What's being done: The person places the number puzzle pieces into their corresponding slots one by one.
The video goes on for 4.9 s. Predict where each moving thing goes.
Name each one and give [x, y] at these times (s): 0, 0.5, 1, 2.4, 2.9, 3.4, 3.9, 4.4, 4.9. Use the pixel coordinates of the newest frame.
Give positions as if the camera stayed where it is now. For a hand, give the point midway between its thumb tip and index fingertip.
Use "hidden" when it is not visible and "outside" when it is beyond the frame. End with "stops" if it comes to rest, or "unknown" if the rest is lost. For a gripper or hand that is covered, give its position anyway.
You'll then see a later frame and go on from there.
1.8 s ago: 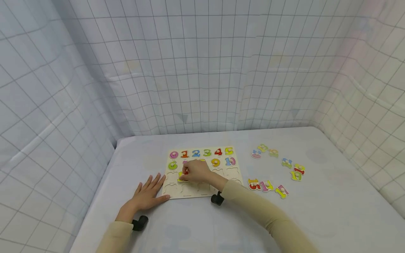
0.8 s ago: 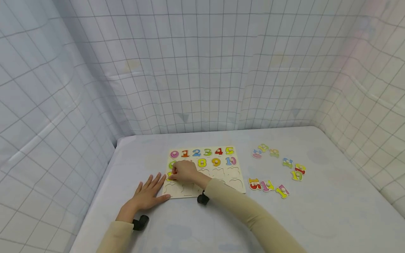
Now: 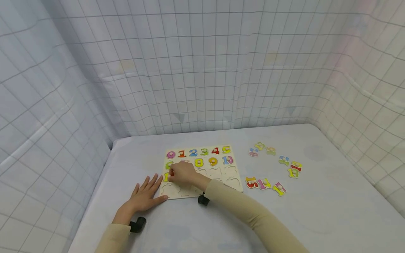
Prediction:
green and blue number 12 puzzle piece: [283, 160] [283, 160] [283, 160] [284, 159] [269, 157] [228, 160] [194, 171] [185, 174] [184, 175]
right hand: [164, 178] [184, 168] [239, 154] [277, 160] [264, 156] [223, 159] [189, 170] [180, 174] [179, 175]

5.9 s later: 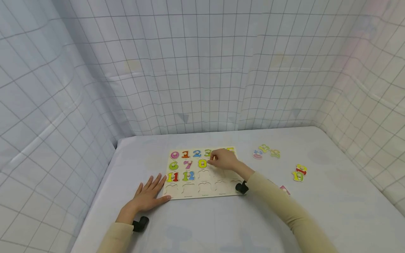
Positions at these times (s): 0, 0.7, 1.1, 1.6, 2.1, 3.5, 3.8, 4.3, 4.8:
yellow and green number 13 puzzle piece: [264, 148] [263, 148] [262, 147] [264, 147] [261, 147] [203, 174] stops
right hand: [203, 162] [251, 147] [256, 147] [259, 145] [256, 146] [198, 173] stops

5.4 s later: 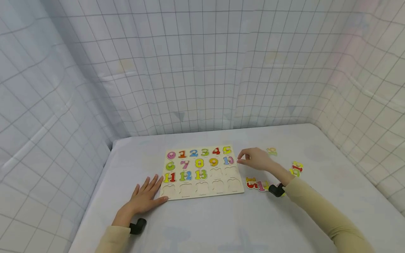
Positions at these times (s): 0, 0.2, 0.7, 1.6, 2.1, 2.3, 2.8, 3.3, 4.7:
pink and yellow number 14 puzzle piece: [263, 186] [263, 186] [264, 185] [242, 172] [220, 173] [216, 173] stops
orange and red number 15 puzzle piece: [251, 183] [251, 183] [251, 183] [251, 183] [251, 183] [251, 183] [251, 183] [251, 183] [247, 176]
right hand: [231, 161] [242, 165] [257, 185] [235, 173] [213, 174] [210, 173] [209, 173] [209, 171] [243, 177]

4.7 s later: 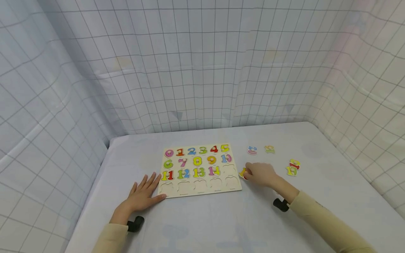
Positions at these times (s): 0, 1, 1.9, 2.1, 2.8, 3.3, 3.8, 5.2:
orange and red number 15 puzzle piece: [244, 174] [228, 169] stops
green and orange number 16 puzzle piece: [270, 149] [270, 149] [270, 149] [270, 149] [269, 148] [266, 150] [235, 154] [165, 188]
right hand: [241, 175] [224, 169] [237, 156] [252, 148] [263, 148] [260, 149] [229, 153] [160, 189]

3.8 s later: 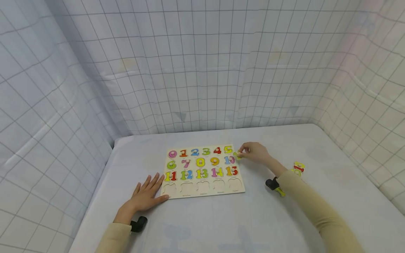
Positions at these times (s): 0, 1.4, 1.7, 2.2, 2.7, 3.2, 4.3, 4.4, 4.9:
green and orange number 16 puzzle piece: [239, 155] [168, 189] stops
yellow and pink number 17 puzzle piece: [280, 192] [280, 192] [280, 192] [280, 192] [280, 192] [280, 192] [279, 188] [276, 186] [236, 184]
right hand: [233, 155] [163, 189] [162, 190] [162, 189] [201, 174] [259, 178] [273, 188] [270, 186] [230, 183]

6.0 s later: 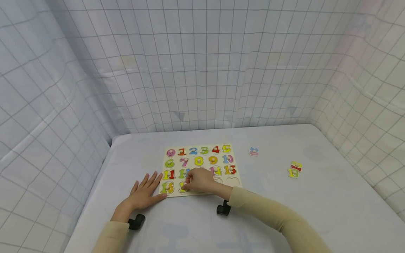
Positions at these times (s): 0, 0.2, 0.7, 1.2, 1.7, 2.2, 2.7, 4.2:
red and yellow number 18 puzzle piece: [296, 166] [296, 166] [296, 166] [296, 166] [296, 166] [296, 166] [297, 166] [249, 158]
right hand: [179, 187] [178, 187] [178, 187] [197, 175] [258, 156] [289, 159] [288, 164] [243, 158]

